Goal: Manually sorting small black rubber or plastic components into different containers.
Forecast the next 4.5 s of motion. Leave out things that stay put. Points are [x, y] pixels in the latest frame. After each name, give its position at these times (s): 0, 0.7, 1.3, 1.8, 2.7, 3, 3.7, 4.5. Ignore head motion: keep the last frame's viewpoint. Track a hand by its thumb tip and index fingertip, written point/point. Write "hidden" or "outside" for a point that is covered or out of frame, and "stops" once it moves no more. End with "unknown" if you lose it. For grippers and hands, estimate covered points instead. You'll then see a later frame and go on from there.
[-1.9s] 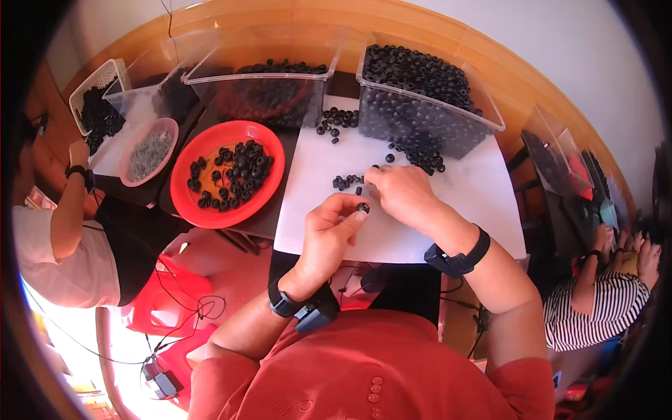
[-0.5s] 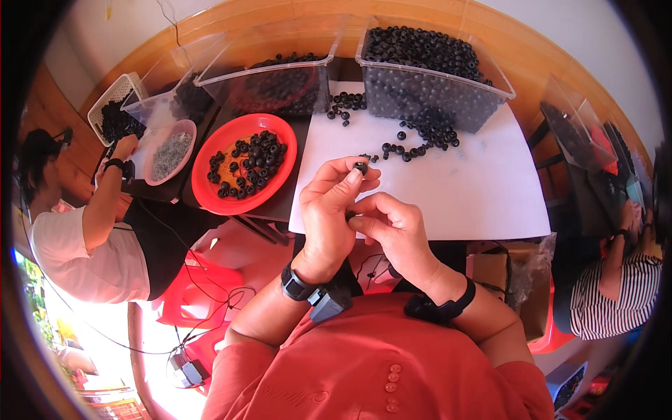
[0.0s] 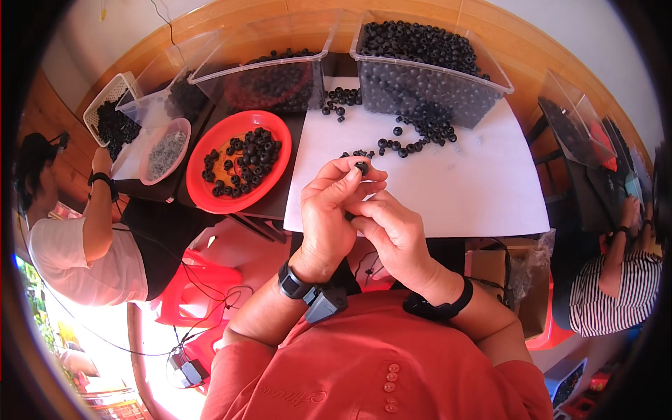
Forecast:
black round wheel-like component: [362, 168] [369, 171] [371, 181] [378, 187] [378, 197] [379, 199] [377, 199] [376, 195]
small black plug insert: [349, 216] [368, 201] [385, 188] [382, 179] hidden hidden hidden hidden
left hand: [353, 168]/[364, 163] [360, 171]/[371, 166] [365, 182]/[369, 172] [377, 191]/[381, 181] [375, 202]/[377, 192] [378, 204]/[379, 195] [376, 203]/[380, 194] [373, 199]/[378, 192]
right hand: [356, 222]/[355, 208] [362, 215]/[362, 207] [392, 188]/[396, 183] [390, 180]/[391, 174] [392, 201]/[387, 191] [394, 199]/[388, 193] [389, 195]/[391, 197] [382, 193]/[385, 191]

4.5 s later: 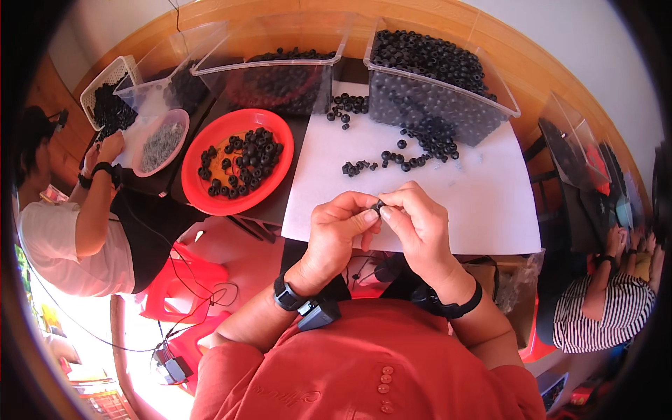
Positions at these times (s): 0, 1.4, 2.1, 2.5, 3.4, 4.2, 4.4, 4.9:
black round wheel-like component: [377, 208] [375, 211] [389, 212] [388, 222] hidden hidden [382, 206] [385, 210]
left hand: [373, 211]/[379, 205] [371, 211]/[377, 205] [384, 212]/[390, 215] [385, 218]/[386, 224] [376, 212]/[381, 206] [379, 211]/[381, 205] [374, 212]/[378, 202] [365, 217]/[367, 205]
right hand: [383, 207]/[387, 205] [383, 222]/[386, 214] [384, 217]/[399, 211] [376, 226]/[396, 219] [381, 217]/[386, 204] [382, 219]/[388, 200] [383, 215]/[389, 199] [387, 216]/[392, 207]

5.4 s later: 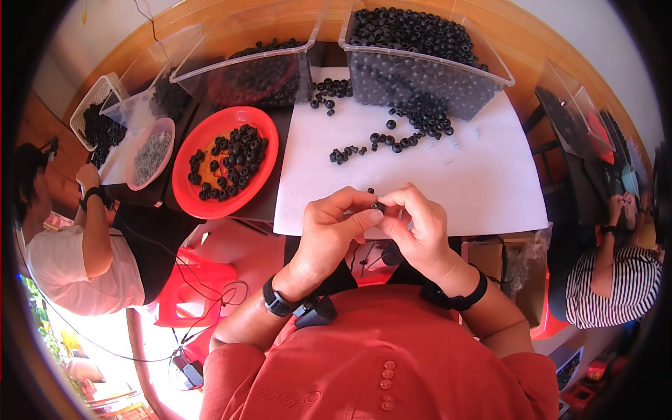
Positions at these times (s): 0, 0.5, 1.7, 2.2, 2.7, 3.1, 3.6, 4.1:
black round wheel-like component: [378, 208] [371, 210] [352, 197] [359, 191] [358, 191] [360, 190] [356, 191] [354, 192]
small black plug insert: [371, 191] [371, 191] [371, 189] [365, 182] [364, 181] [363, 180] [361, 182] [358, 185]
left hand: [372, 212]/[377, 202] [367, 215]/[374, 203] [350, 204]/[355, 190] [358, 197]/[362, 185] [360, 196]/[362, 186] [359, 196]/[361, 186] [357, 195]/[359, 187] [353, 197]/[356, 186]
right hand: [382, 215]/[385, 204] [379, 215]/[377, 205] [373, 194]/[377, 187] [367, 186]/[372, 181] [364, 184]/[367, 183] [369, 177]/[369, 176] [362, 185]/[362, 185] [364, 190]/[362, 185]

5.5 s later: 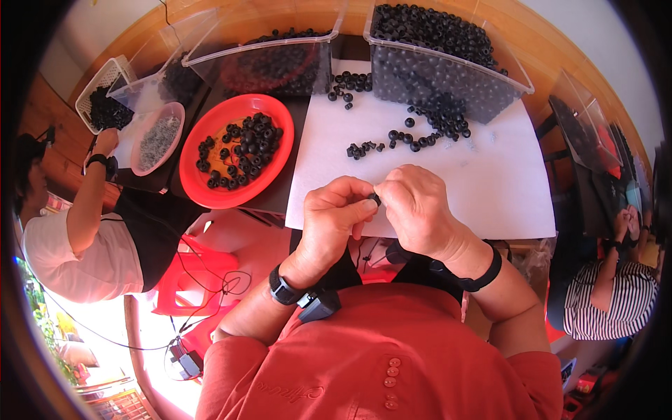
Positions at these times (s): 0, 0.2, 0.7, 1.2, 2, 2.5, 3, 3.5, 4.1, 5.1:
left hand: [372, 203]/[374, 193] [372, 203]/[373, 192] [373, 200]/[377, 191] [378, 197]/[382, 205] [378, 200]/[381, 209] [366, 208]/[369, 194] [368, 198]/[380, 192] [368, 189]/[375, 184] [373, 194]/[373, 190] [364, 201]/[375, 191]
right hand: [388, 203]/[389, 200] [387, 211]/[386, 201] [376, 205]/[386, 202] [377, 205]/[395, 200] [368, 209]/[389, 205] [378, 210]/[382, 201] [377, 206]/[384, 196] [382, 191]/[383, 186] [388, 187]/[389, 189] [492, 147]/[484, 137]

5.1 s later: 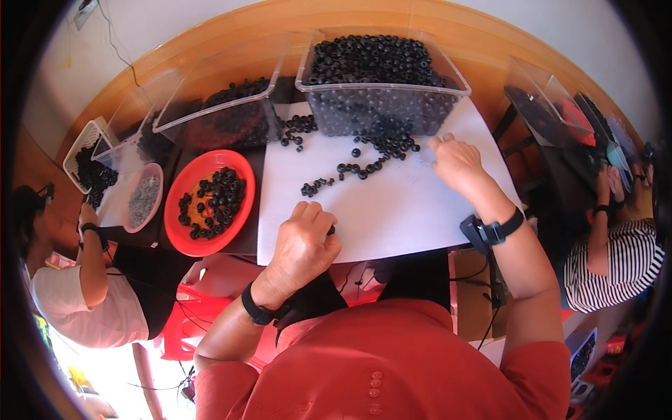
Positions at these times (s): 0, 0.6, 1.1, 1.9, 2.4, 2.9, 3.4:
bunch of black round components: [392, 145] [366, 151] [351, 154] [366, 173] stops
left hand: [324, 232]/[330, 222] [338, 214]/[314, 165] [368, 210]/[338, 164] [332, 194]/[336, 183] [339, 198]/[343, 188] [361, 226]/[366, 212] [364, 233]/[366, 222]
right hand: [444, 155]/[436, 148] [390, 160]/[390, 151] [353, 171]/[359, 155] [380, 216]/[381, 214] [394, 224]/[394, 219] [373, 217]/[378, 212] [374, 222]/[374, 218]

